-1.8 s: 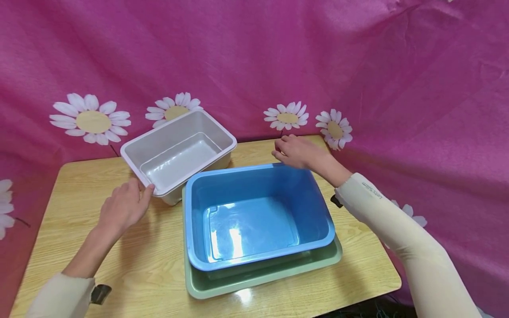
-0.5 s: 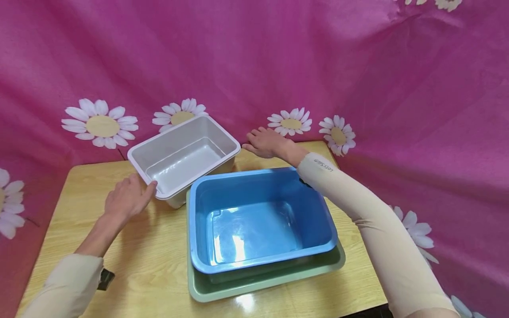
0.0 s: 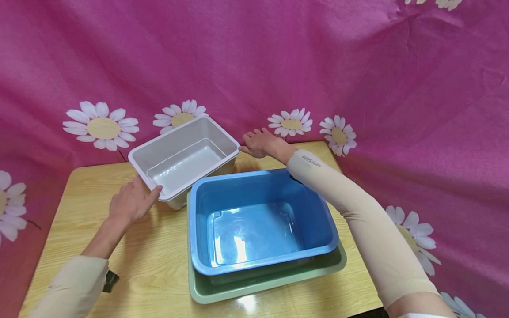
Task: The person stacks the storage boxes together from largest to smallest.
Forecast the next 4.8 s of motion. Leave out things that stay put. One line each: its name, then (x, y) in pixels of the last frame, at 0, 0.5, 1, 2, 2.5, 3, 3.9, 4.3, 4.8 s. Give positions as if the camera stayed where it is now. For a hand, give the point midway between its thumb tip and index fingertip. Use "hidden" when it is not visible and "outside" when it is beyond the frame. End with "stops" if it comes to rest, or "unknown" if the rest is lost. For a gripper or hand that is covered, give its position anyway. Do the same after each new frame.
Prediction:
light gray storage box: (185, 160) (184, 160) (185, 160) (186, 158) (188, 157) (191, 158) (194, 151) (195, 143) (200, 136)
left hand: (159, 185) (162, 182) (159, 185) (156, 182) (157, 180) (156, 175) (157, 165) (155, 159) (154, 154)
right hand: (248, 148) (243, 150) (242, 149) (242, 150) (244, 152) (244, 155) (249, 148) (252, 140) (260, 133)

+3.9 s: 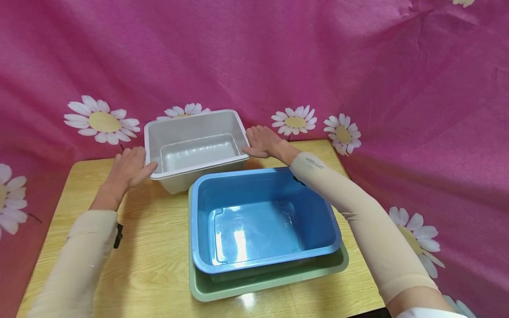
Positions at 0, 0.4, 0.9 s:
light gray storage box: (196, 148) (198, 139) (202, 133)
left hand: (158, 161) (157, 155) (156, 150)
right hand: (252, 145) (255, 138) (264, 130)

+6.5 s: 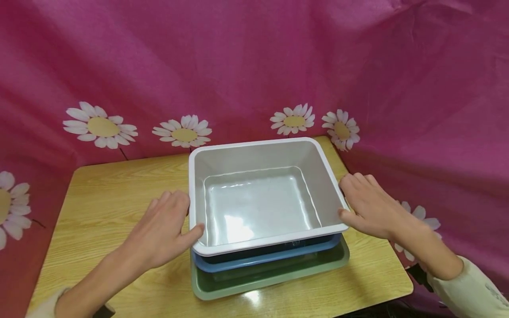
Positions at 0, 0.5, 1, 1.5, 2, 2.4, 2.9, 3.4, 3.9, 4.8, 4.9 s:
light gray storage box: (264, 197) (262, 202) (261, 206) (261, 207) (261, 209) (262, 211) (261, 212) stops
left hand: (203, 217) (203, 221) (206, 223) (206, 223) (208, 225) (208, 227) (208, 227) stops
right hand: (343, 202) (336, 204) (333, 207) (332, 208) (329, 210) (328, 212) stops

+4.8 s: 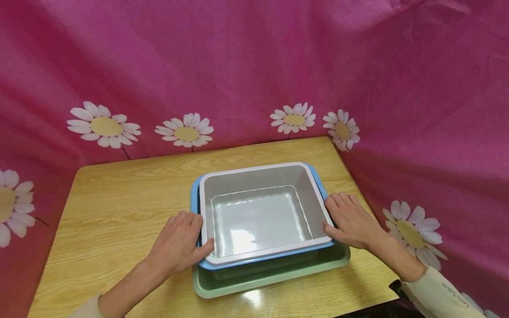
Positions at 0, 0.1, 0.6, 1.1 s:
light gray storage box: (263, 215) (263, 214) (262, 211) (255, 205)
blue storage box: (267, 258) (267, 258) (265, 254) (259, 247)
green storage box: (271, 272) (271, 272) (270, 270) (264, 263)
left hand: (211, 230) (211, 230) (210, 226) (203, 221)
right hand: (327, 215) (327, 215) (325, 212) (317, 206)

